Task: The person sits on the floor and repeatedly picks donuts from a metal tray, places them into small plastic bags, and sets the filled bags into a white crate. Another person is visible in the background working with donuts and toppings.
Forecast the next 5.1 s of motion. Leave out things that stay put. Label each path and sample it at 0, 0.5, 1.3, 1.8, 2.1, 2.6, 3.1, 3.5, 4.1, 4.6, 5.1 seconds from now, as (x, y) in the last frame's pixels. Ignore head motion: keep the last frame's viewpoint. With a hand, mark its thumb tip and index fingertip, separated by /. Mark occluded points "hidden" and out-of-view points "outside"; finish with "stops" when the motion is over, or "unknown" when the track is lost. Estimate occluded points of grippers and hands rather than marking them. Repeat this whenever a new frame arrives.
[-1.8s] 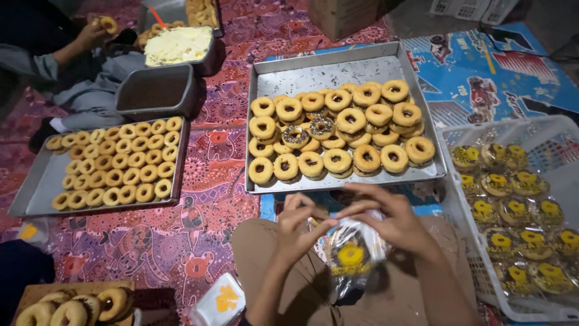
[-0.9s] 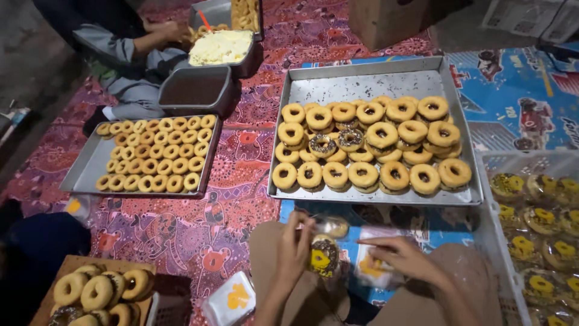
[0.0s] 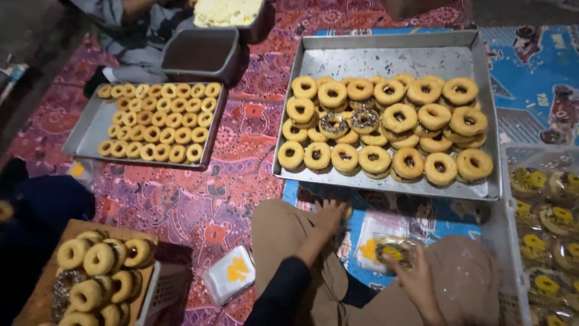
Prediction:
bagged sprinkle donut: (394, 253) (421, 266) outside outside stops
bagged sprinkle donut: (345, 213) (415, 246) (505, 229) (548, 221) (564, 226) stops
clear bag with yellow logo: hidden hidden hidden hidden hidden (374, 250) (374, 255) (370, 248) (369, 242) (352, 209) (313, 165)
left hand: (351, 212)/(346, 199) (404, 232)/(412, 240) (358, 226)/(371, 234) (352, 238)/(360, 241) (357, 263)/(357, 248) (369, 270)/(366, 257) (369, 258)/(370, 251) (366, 264)/(365, 256) (398, 262)/(401, 258) (329, 186)/(344, 179) (294, 157)/(305, 156)
right hand: (386, 258)/(396, 242) (420, 278)/(423, 258) outside (537, 211)/(557, 216) (418, 234)/(418, 230) (382, 231)/(381, 222) (380, 230)/(381, 229) (378, 230)/(378, 229) (394, 271)/(390, 258) (350, 238)/(349, 212) (384, 130)/(401, 108)

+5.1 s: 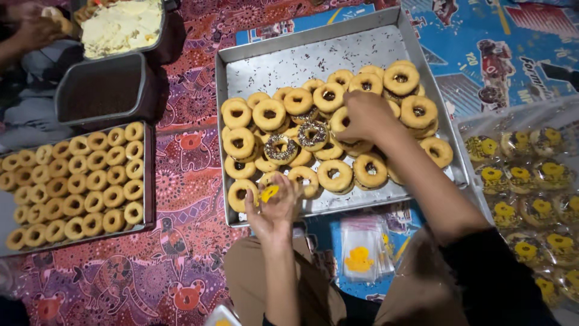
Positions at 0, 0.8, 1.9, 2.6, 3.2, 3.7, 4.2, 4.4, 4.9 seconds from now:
chocolate sprinkle donut: (346, 122) (364, 242) outside outside (286, 287) hidden hidden hidden hidden
clear bag with yellow logo: (274, 195) (315, 230) outside outside (286, 291) hidden hidden hidden hidden
chocolate sprinkle donut: (391, 110) (391, 110) (391, 110) (391, 110) (391, 110) (391, 110) (391, 110) (391, 112) (354, 258)
clear bag with yellow logo: hidden hidden hidden hidden hidden (360, 252) (337, 226) (279, 212) (300, 209)
left hand: (250, 192)/(262, 187) (284, 228)/(303, 193) (377, 309)/(369, 297) outside/(311, 306) (270, 289)/(266, 292) (338, 229)/(328, 222) (320, 218)/(318, 208) (259, 207)/(269, 200) (268, 208)/(281, 193)
right hand: (340, 137)/(352, 107) (370, 275)/(421, 238) (416, 325)/(402, 291) (391, 267)/(387, 253) (306, 288)/(304, 292) (368, 240)/(368, 241) (360, 253)/(351, 231) (374, 127)/(398, 104) (356, 282)/(391, 226)

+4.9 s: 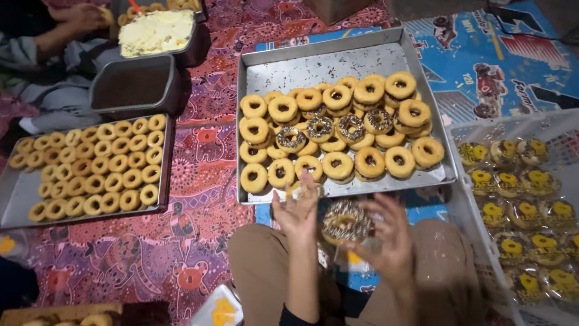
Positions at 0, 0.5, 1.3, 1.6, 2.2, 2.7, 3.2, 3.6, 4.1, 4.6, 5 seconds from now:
chocolate sprinkle donut: (346, 222) (310, 214) (373, 247) (337, 263) (300, 268) (278, 272) (305, 253) (324, 240) stops
clear bag with yellow logo: (301, 193) (302, 205) (370, 248) (332, 249) (300, 264) (279, 275) (305, 256) (324, 242) stops
chocolate sprinkle donut: (413, 112) (413, 112) (413, 112) (413, 112) (413, 112) (413, 112) (413, 112) (413, 112) (413, 118) (348, 223) (344, 224)
clear bag with yellow logo: hidden hidden hidden hidden hidden hidden (351, 249) (379, 213) (294, 177) (312, 203) (304, 215)
left hand: (274, 190)/(286, 178) (290, 204)/(284, 177) (370, 272)/(363, 273) (335, 263)/(330, 260) (281, 223)/(282, 227) (268, 273)/(266, 275) (345, 234)/(335, 222) (362, 219)/(343, 202) (279, 174)/(288, 170) (296, 197)/(303, 185) (285, 211)/(289, 189)
right hand: (347, 234)/(375, 188) (337, 241)/(347, 213) (374, 277)/(373, 262) (394, 227)/(397, 223) (311, 227)/(315, 231) (324, 264)/(325, 262) (360, 246)/(359, 244) (373, 239)/(373, 209) (399, 122)/(425, 113) (349, 238)/(386, 201) (349, 239)/(377, 220)

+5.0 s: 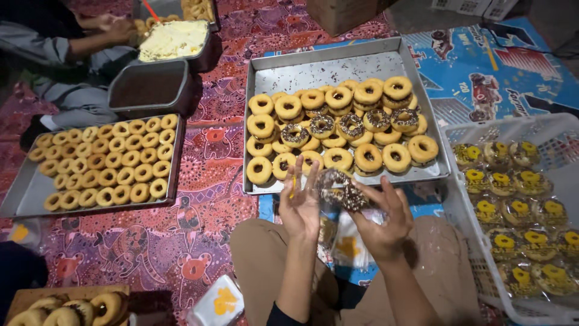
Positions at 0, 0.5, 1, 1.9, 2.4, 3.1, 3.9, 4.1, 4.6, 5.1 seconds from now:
chocolate sprinkle donut: (323, 229) (323, 229) (323, 229) (321, 229) (320, 229) (324, 242) (541, 180) (509, 203) hidden hidden
clear bag with yellow logo: (323, 231) (323, 231) (323, 231) (321, 230) (319, 230) (324, 242) (543, 180) (510, 204) hidden hidden
chocolate sprinkle donut: (342, 190) (312, 184) (364, 243) (285, 210) (357, 243) (508, 172) hidden hidden hidden hidden
clear bag with yellow logo: (306, 188) (307, 183) (366, 240) (285, 211) (359, 242) (513, 170) hidden hidden hidden hidden
left hand: (289, 183)/(293, 165) (301, 174)/(307, 150) (348, 213)/(346, 205) (270, 212)/(268, 213) (321, 246)/(314, 223) (354, 227)/(358, 205) (352, 211)/(370, 216) (316, 216)/(335, 221) (297, 237)/(299, 238) (330, 244)/(326, 235)
right hand: (346, 207)/(372, 183) (332, 207)/(352, 170) (372, 212)/(363, 176) (300, 217)/(300, 218) (359, 251)/(363, 233) (484, 190)/(499, 166) (532, 175)/(570, 162) (505, 199)/(542, 179) (428, 211)/(427, 199) (356, 239)/(357, 240)

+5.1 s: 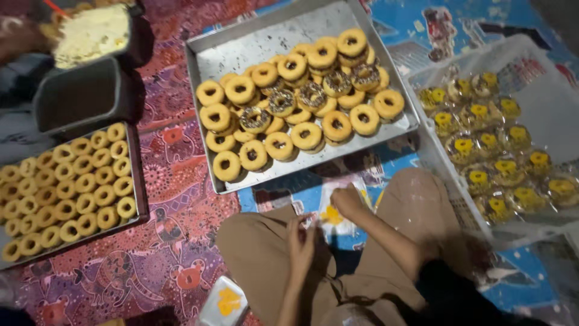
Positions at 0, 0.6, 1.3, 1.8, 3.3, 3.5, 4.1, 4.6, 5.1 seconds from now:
chocolate sprinkle donut: (365, 76) (365, 76) (311, 179) (334, 220) (314, 215) (289, 236) (284, 233) (296, 196) (296, 196)
clear bag with yellow logo: (333, 213) (269, 179) (282, 166) (337, 226) (315, 216) (288, 233) (284, 234) (297, 196) (297, 196)
clear bag with yellow logo: hidden hidden hidden hidden hidden hidden hidden (340, 198) (258, 165)
left hand: (311, 220)/(305, 212) (248, 170)/(256, 162) (263, 162)/(266, 148) (303, 180)/(297, 169) (306, 230)/(296, 228) (273, 204)/(276, 201) (271, 232)/(270, 237) (343, 195)/(346, 194) (238, 165)/(249, 160)
right hand: (337, 204)/(339, 206) (327, 160)/(329, 137) (320, 200)/(343, 152) (333, 196)/(324, 162) (344, 197)/(345, 191) (351, 198)/(351, 189) (319, 216)/(323, 218) (343, 205)/(340, 197) (331, 99)/(354, 77)

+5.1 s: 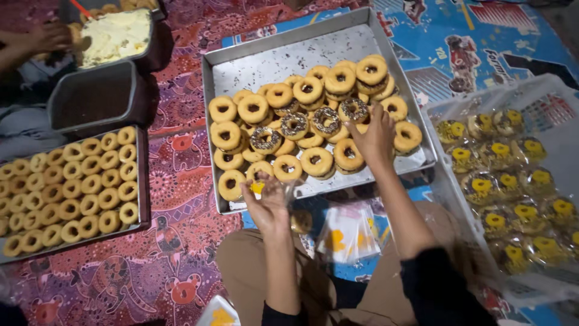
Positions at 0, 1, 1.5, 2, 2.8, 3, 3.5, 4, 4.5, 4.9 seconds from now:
chocolate sprinkle donut: (354, 110) (315, 240) (337, 260) (287, 241) (294, 221) stops
clear bag with yellow logo: (265, 188) (314, 237) (336, 256) (287, 243) (294, 223) stops
chocolate sprinkle donut: (325, 120) (325, 120) (325, 120) (325, 120) (325, 120) (325, 120) (325, 121) (279, 216) (336, 279) (323, 251)
clear bag with yellow logo: hidden hidden hidden hidden (342, 221) (360, 202) (242, 195) (274, 216) (338, 276) (325, 254)
left hand: (244, 187)/(255, 183) (300, 214)/(297, 201) (331, 270)/(326, 266) (268, 233)/(268, 233) (334, 216)/(326, 206) (357, 234)/(350, 215) (218, 199)/(228, 189) (255, 210)/(250, 188) (314, 243)/(311, 238) (307, 272)/(304, 264)
right hand: (345, 128)/(370, 107) (322, 240)/(314, 206) (347, 255)/(347, 246) (298, 230)/(296, 230) (343, 231)/(341, 227) (346, 234)/(343, 216) (318, 136)/(338, 106) (291, 238)/(307, 188) (333, 252)/(318, 217) (334, 265)/(330, 251)

